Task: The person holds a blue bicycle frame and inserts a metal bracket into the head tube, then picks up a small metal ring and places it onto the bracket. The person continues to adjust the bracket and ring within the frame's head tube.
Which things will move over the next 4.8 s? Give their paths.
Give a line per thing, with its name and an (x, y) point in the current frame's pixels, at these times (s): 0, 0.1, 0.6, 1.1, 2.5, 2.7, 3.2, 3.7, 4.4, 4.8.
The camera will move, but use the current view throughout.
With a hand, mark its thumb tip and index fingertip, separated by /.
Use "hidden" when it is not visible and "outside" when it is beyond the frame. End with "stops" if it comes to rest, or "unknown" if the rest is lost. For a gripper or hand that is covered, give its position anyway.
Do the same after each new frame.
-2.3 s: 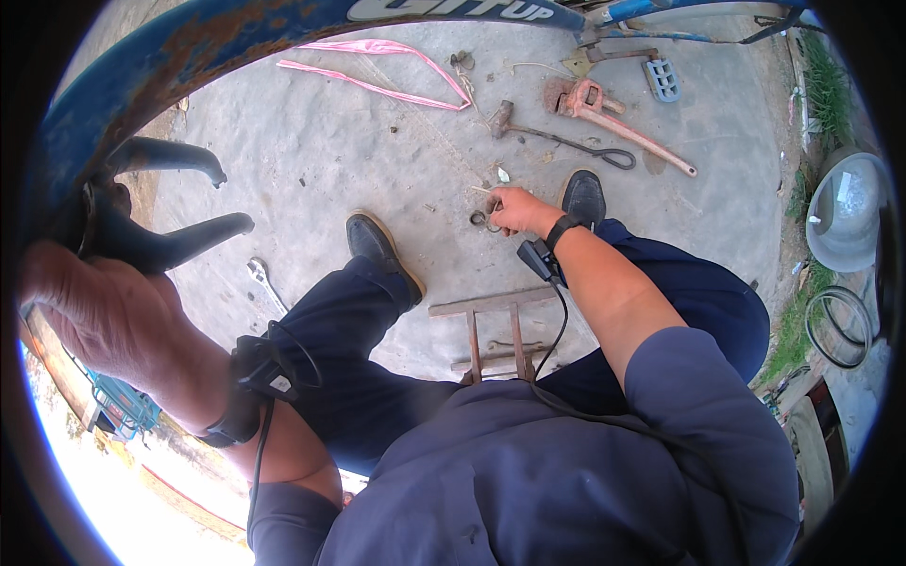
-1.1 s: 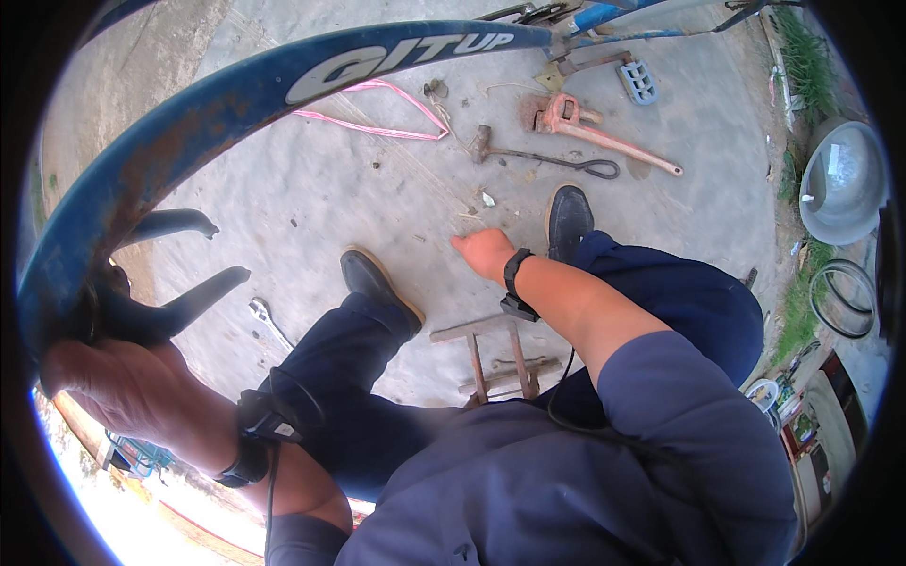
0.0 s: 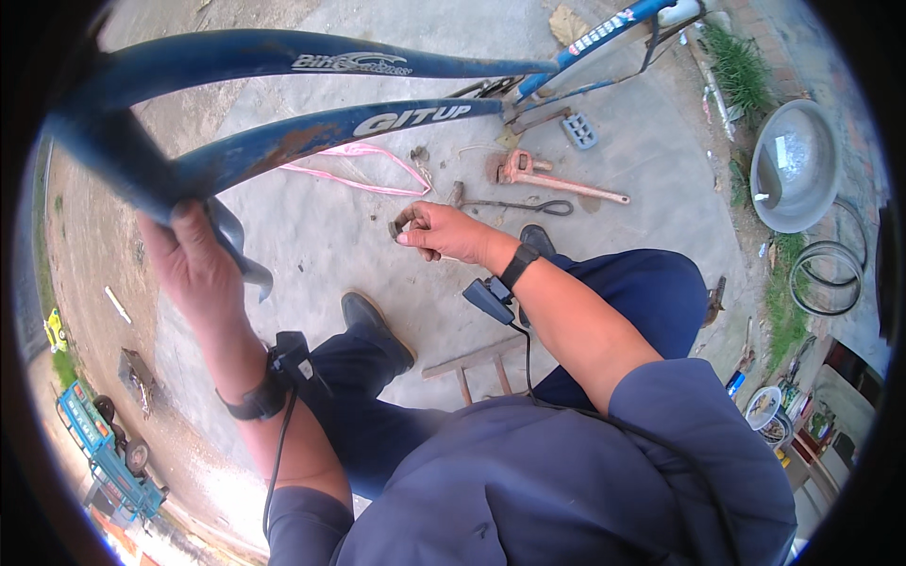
blue bicycle fork: (234, 248) (238, 262) (200, 293) (196, 278) (193, 273) stops
rusty slotted metal bracket: hidden hidden (161, 27) outside outside outside outside outside hidden hidden
metal ring locknut: (398, 228) (396, 222) (550, 172) hidden hidden hidden hidden hidden hidden hidden
left hand: (172, 206)/(180, 182) (185, 193)/(190, 173) (232, 171)/(206, 149) (251, 165)/(219, 147) stops
right hand: (398, 241)/(395, 230) (402, 233)/(391, 223) (606, 202)/(495, 138) unknown

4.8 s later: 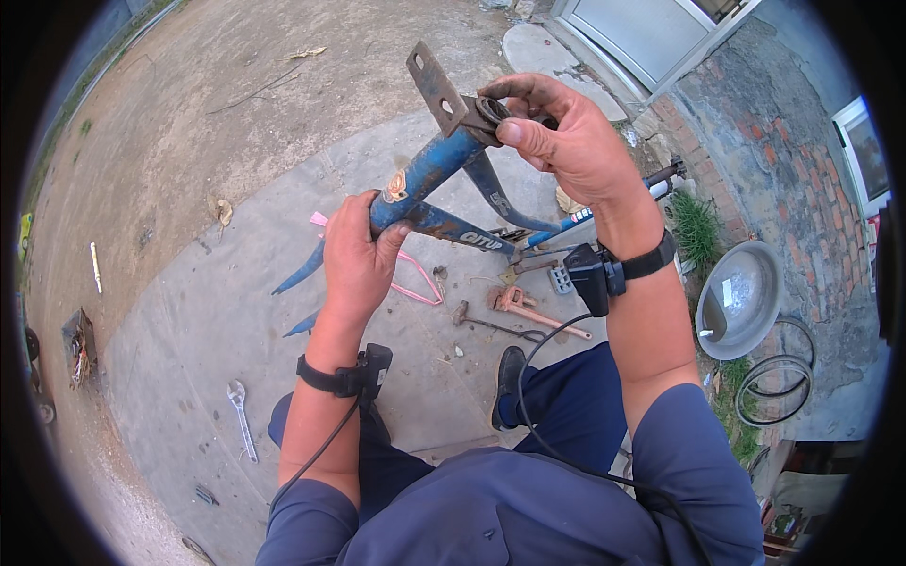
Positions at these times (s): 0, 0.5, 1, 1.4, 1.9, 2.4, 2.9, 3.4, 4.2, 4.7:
metal ring locknut: (545, 125) hidden hidden hidden hidden (538, 165) (560, 150) (562, 142) (511, 113) (503, 116)
right hand: (499, 129)/(482, 95) (501, 127)/(488, 94) (502, 131)/(490, 99) (502, 130)/(489, 101) (498, 130)/(483, 102) (520, 114)/(490, 91) (565, 163)/(549, 121) (572, 156)/(559, 121) (520, 132)/(504, 86) (513, 131)/(493, 94)

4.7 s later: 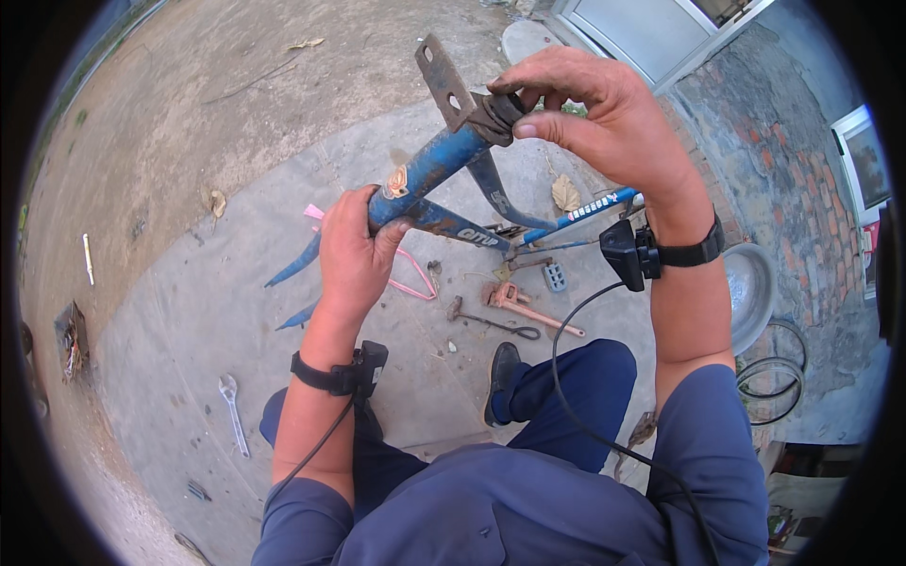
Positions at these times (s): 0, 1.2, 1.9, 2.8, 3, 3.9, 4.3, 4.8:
rusty slotted metal bracket: (453, 95) hidden hidden (474, 98) stops
right hand: (518, 125)/(499, 87) (532, 129)/(502, 96) (498, 114)/(512, 91) (510, 126)/(511, 96) (507, 122)/(520, 105) (507, 118)/(508, 98) (493, 111)/(514, 102) (508, 123)/(514, 96)

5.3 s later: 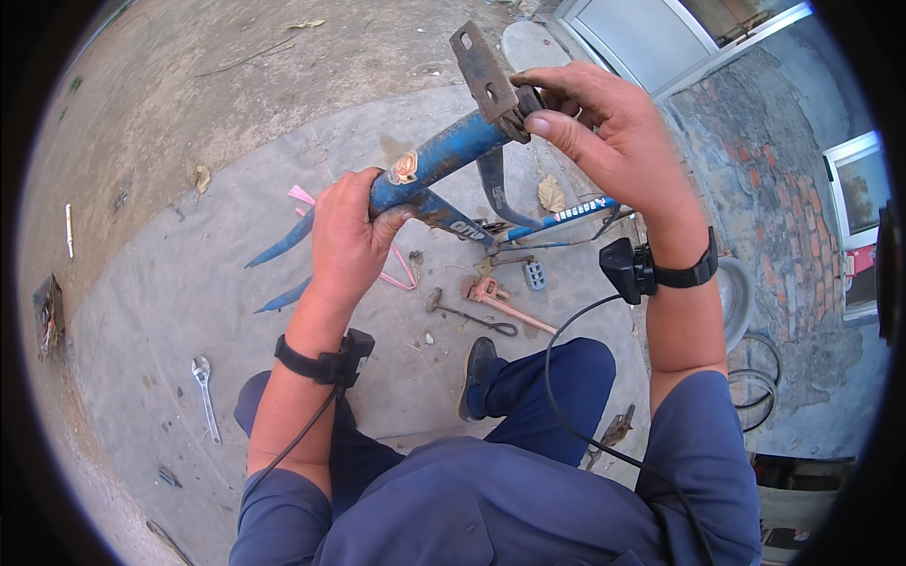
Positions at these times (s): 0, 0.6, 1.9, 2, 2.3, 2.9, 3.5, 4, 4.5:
right hand: (520, 123)/(522, 80) (526, 116)/(527, 86) (529, 119)/(525, 87) (531, 117)/(527, 91) (524, 119)/(524, 91) (531, 133)/(525, 87) (524, 134)/(524, 89) (531, 129)/(529, 101) (526, 127)/(525, 97)

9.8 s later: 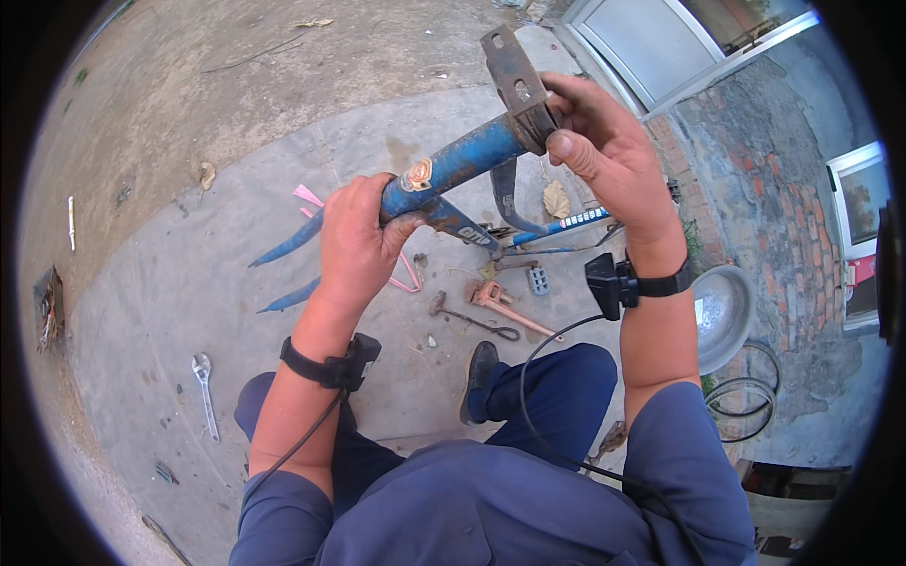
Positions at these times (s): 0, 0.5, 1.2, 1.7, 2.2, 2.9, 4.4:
blue bicycle fork: (306, 232) (306, 232) (306, 232) (306, 233) (307, 233) (295, 244) (329, 212)
left hand: (424, 218)/(394, 180) (424, 219)/(395, 181) (427, 219)/(395, 179) (426, 220)/(395, 181) (424, 218)/(393, 180) (399, 229)/(351, 174) (381, 247)/(359, 263)
right hand: (546, 133)/(533, 98) (547, 136)/(535, 100) (541, 135)/(527, 91) (536, 123)/(532, 103) (549, 137)/(518, 73) (533, 120)/(532, 96) (575, 99)/(514, 79)

